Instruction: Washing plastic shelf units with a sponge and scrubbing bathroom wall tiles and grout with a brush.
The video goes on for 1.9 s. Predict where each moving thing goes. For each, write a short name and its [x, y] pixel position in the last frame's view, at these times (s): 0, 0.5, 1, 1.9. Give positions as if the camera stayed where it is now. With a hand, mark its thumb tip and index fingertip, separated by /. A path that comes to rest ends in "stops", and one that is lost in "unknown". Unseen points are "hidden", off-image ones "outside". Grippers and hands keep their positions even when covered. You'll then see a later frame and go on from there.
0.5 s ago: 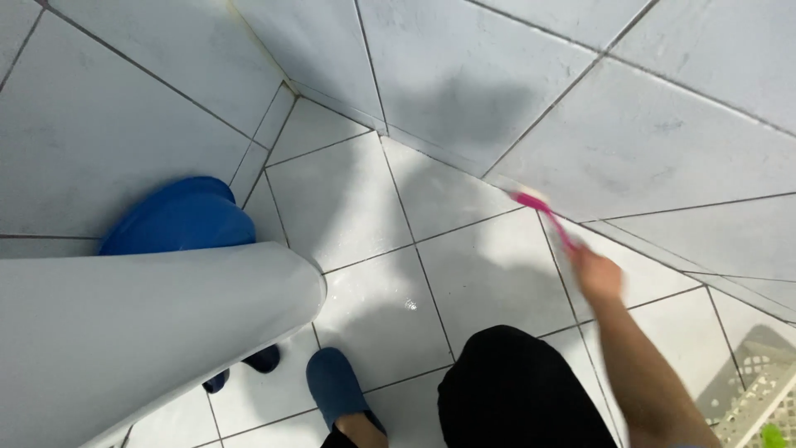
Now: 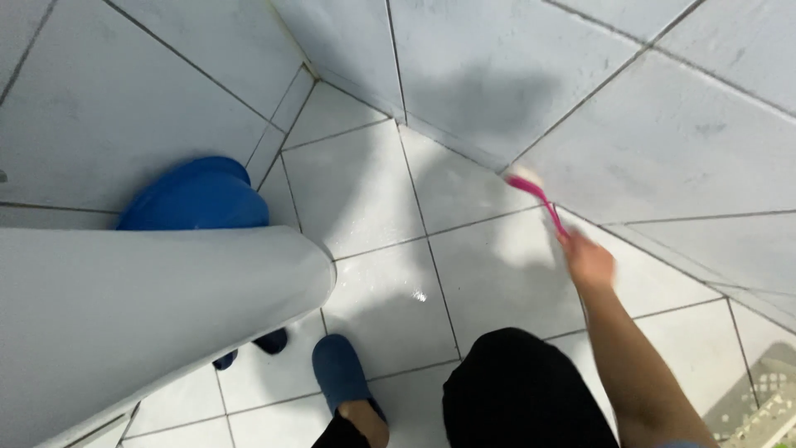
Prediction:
pink scrub brush: [545, 199] [495, 173] [507, 189] [413, 193]
right hand: [566, 242]/[577, 248] [512, 207]/[525, 215] [520, 221]/[532, 229] [428, 255]/[427, 224]

